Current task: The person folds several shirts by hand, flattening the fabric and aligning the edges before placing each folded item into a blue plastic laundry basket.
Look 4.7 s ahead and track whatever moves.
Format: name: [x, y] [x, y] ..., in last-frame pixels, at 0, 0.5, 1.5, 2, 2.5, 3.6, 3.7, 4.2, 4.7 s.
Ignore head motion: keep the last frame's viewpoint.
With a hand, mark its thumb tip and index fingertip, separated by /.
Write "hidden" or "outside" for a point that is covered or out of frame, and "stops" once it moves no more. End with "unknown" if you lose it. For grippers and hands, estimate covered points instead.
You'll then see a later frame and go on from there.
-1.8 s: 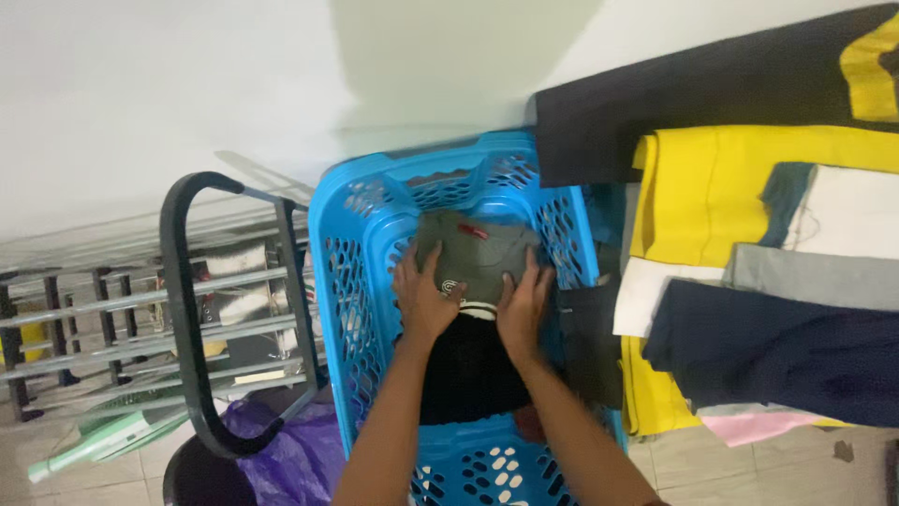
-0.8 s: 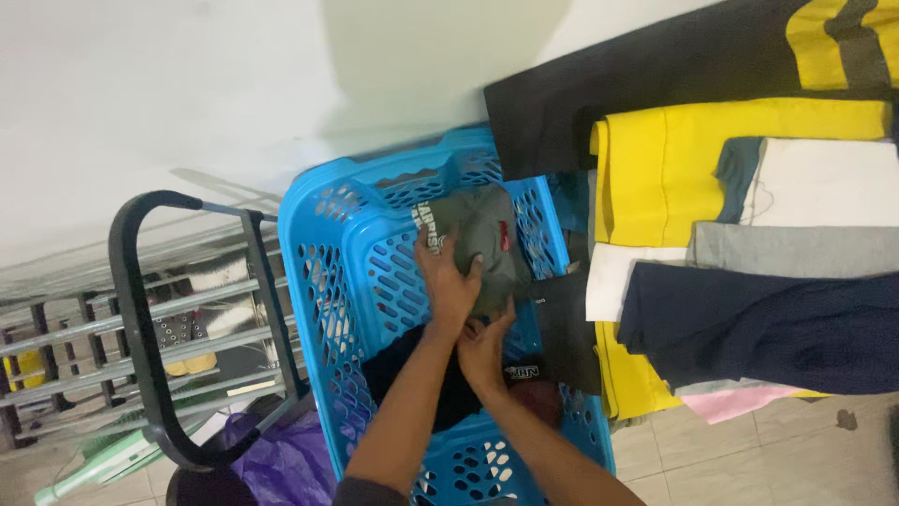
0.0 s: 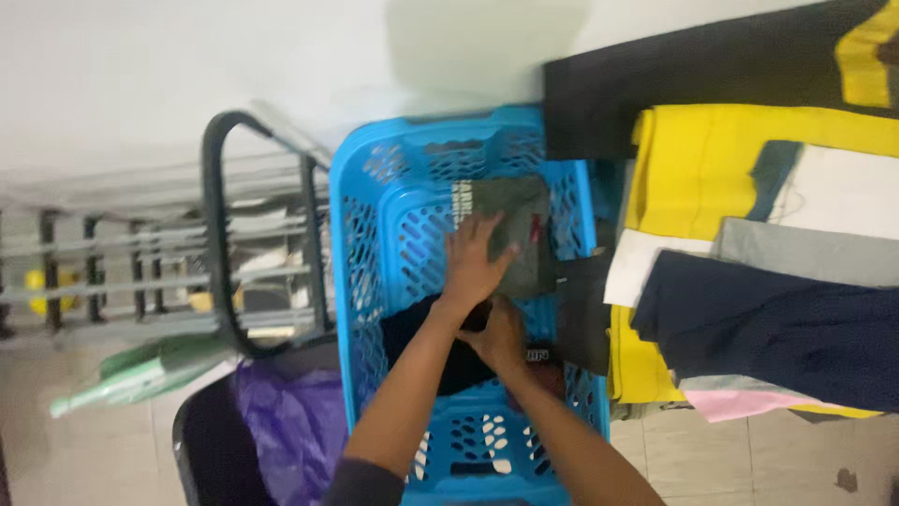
folded black shirt: [435, 344] [439, 369] [506, 230] [496, 232] [494, 225] [528, 222] stops
navy blue T-shirt: [787, 330] [787, 330] [787, 330] [787, 330] [787, 330] [789, 231] [766, 212] [843, 214] outside
left hand: [516, 254]/[500, 219] [423, 382]/[426, 372] [486, 244]/[456, 203] [468, 232]/[438, 229] [460, 226]/[443, 221] outside outside outside outside
right hand: [455, 329]/[484, 304] [457, 345]/[453, 310] [510, 275]/[509, 277] [482, 296]/[499, 284] [469, 215]/[486, 185] outside outside outside outside

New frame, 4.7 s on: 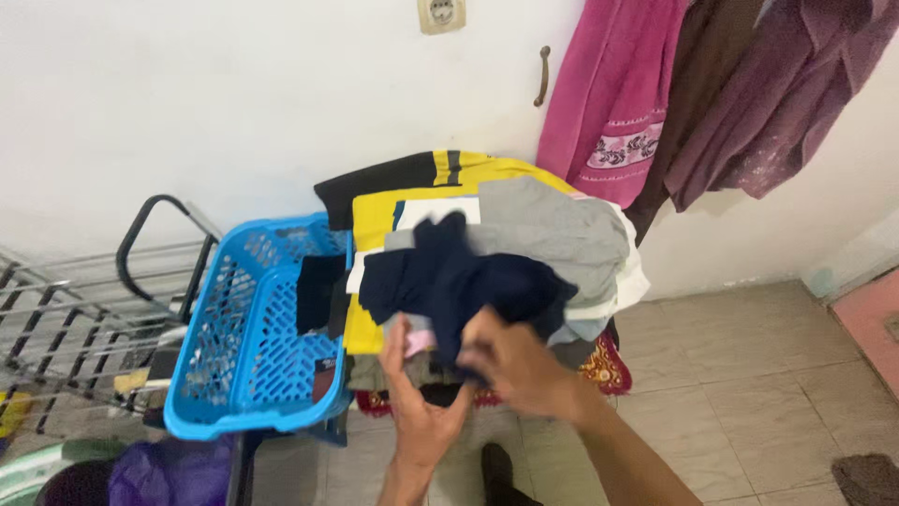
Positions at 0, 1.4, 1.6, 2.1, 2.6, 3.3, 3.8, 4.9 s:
navy blue T-shirt: [464, 292] [530, 407] [515, 412] [655, 392] [685, 216] [499, 291] [485, 296] [497, 251]
left hand: [468, 369]/[404, 322] [440, 447]/[450, 425] [453, 411]/[457, 390] [597, 365]/[593, 346] [573, 91]/[578, 66] [367, 213]/[364, 207] [407, 340]/[366, 328] [374, 245]/[402, 220]
right hand: [464, 356]/[474, 344] [632, 380]/[619, 368] [653, 358]/[642, 351] [790, 351]/[797, 348] [675, 311]/[675, 264] [372, 329]/[374, 306] [556, 302]/[563, 294] [571, 296]/[522, 317]

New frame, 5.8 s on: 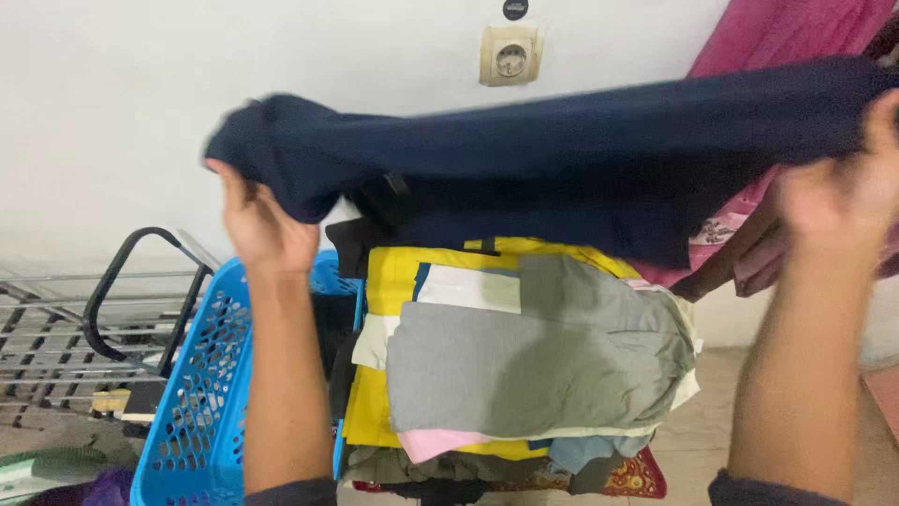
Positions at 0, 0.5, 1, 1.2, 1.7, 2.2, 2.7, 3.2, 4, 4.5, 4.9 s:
navy blue T-shirt: [541, 162] [486, 289] [517, 316] [511, 317] [507, 328] [527, 314] [526, 311] [532, 301] [511, 299] [518, 310] [532, 302]
left hand: [209, 160]/[256, 117] [297, 380]/[308, 366] [305, 411]/[320, 390] [333, 436]/[339, 426] [404, 273]/[371, 262] [398, 237]/[384, 239] [355, 237]/[357, 237] [396, 200]/[390, 194] [448, 284]/[428, 253] [565, 373]/[548, 323] [562, 404]/[568, 390]
right hand: [896, 82]/[857, 75] [684, 328]/[671, 319] [788, 354]/[779, 341] [720, 377]/[714, 371] [650, 252]/[667, 263] [711, 194]/[722, 202] [744, 243]/[746, 236] [728, 206]/[737, 209] [629, 295]/[638, 267] [689, 352]/[695, 354] [719, 352]/[728, 368]

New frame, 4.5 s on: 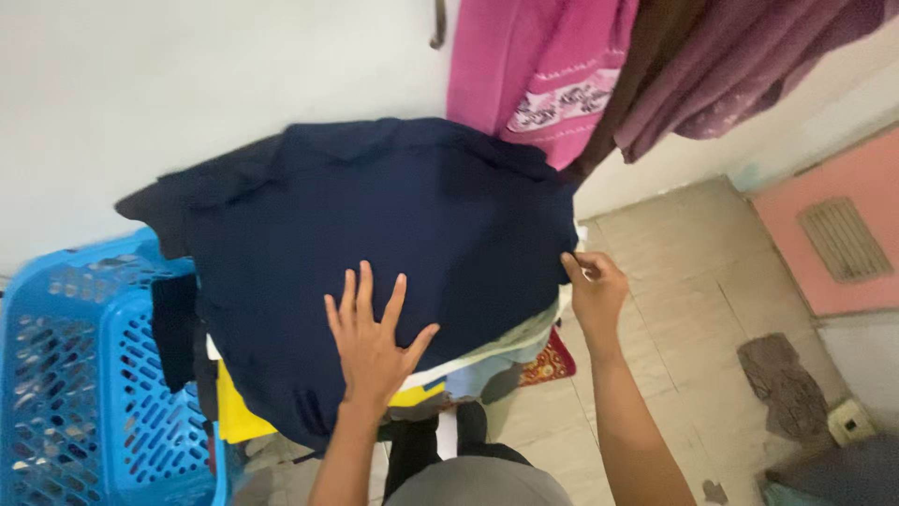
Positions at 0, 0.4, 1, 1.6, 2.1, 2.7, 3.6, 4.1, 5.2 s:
navy blue T-shirt: [382, 260] [388, 254] [382, 253] [388, 254] [388, 254] [383, 243] [359, 259] stops
left hand: [434, 326]/[402, 279] [438, 357]/[441, 343] [430, 348]/[424, 330] [338, 277]/[287, 241] [371, 292]/[324, 254] [245, 298]/[226, 296] [227, 264]/[192, 241] [243, 287]/[219, 271] [255, 456]/[235, 444]
right hand: [567, 257]/[574, 257] [592, 253]/[602, 268] [578, 263]/[591, 247] [504, 234]/[523, 191] [434, 278]/[447, 215] [381, 247]/[386, 205] [384, 245]/[389, 205] [393, 248]/[394, 207] [345, 410]/[337, 365]

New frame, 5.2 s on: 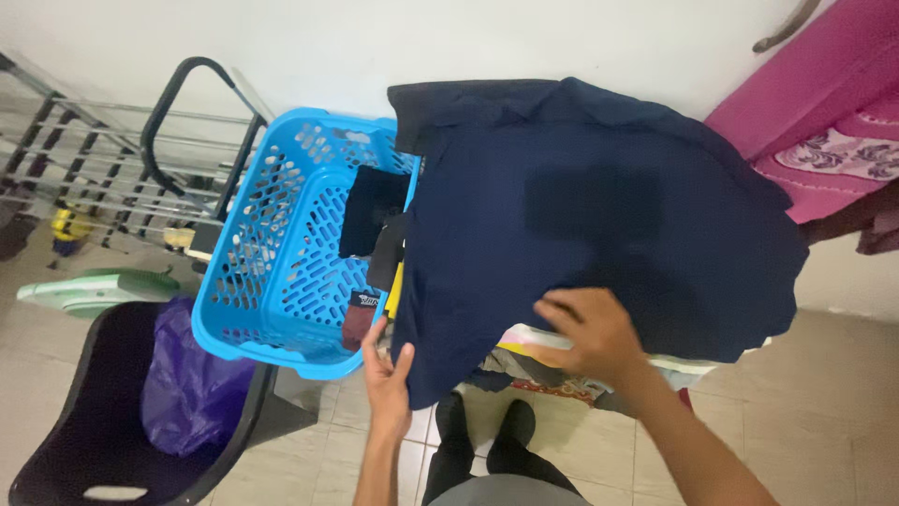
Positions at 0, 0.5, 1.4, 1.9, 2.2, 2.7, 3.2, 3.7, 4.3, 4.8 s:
navy blue T-shirt: [583, 228] [583, 210] [588, 212] [574, 193] [579, 184] [573, 184] [593, 188] [580, 197] [587, 208] [588, 202]
left hand: [409, 348]/[396, 330] [369, 288]/[360, 265] [443, 191]/[422, 174] [394, 143]/[389, 146] [380, 120]/[376, 117] [383, 177]/[373, 168] [379, 172]/[381, 154] [374, 220]/[368, 199] [359, 235]/[356, 209] [342, 234]/[336, 203]
right hand: [527, 347]/[542, 305] [607, 318]/[592, 291] [753, 297]/[770, 278] [788, 271]/[808, 242] [856, 234]/[844, 226] [844, 225]/[852, 207] [845, 298]/[876, 250] [813, 302]/[842, 255] [824, 341]/[854, 286] [853, 320]/outside

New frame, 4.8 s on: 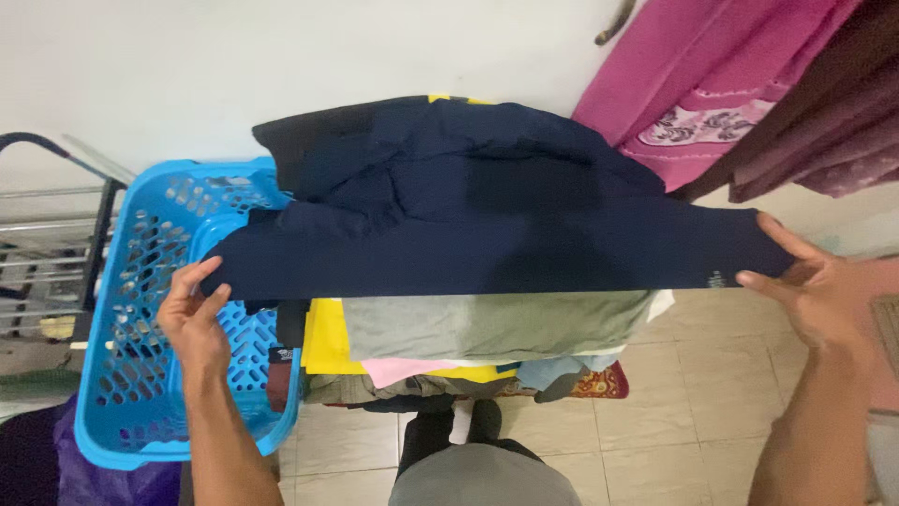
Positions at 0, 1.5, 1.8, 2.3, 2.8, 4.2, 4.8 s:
navy blue T-shirt: [485, 211] [505, 228] [527, 217] [516, 220] [506, 221] [494, 229] [494, 229]
left hand: [232, 294]/[216, 264] [359, 296]/[355, 285] [364, 281]/[365, 288] [320, 266]/[342, 273] [343, 283]/[331, 232] [381, 277]/[364, 237] [432, 260]/[413, 212]
right hand: [736, 281]/[766, 223] [492, 197]/[492, 195] [392, 207]/[412, 181] [417, 306]/[391, 300] [388, 279]/[387, 262] [420, 276]/[447, 231] [638, 254]/[651, 217]

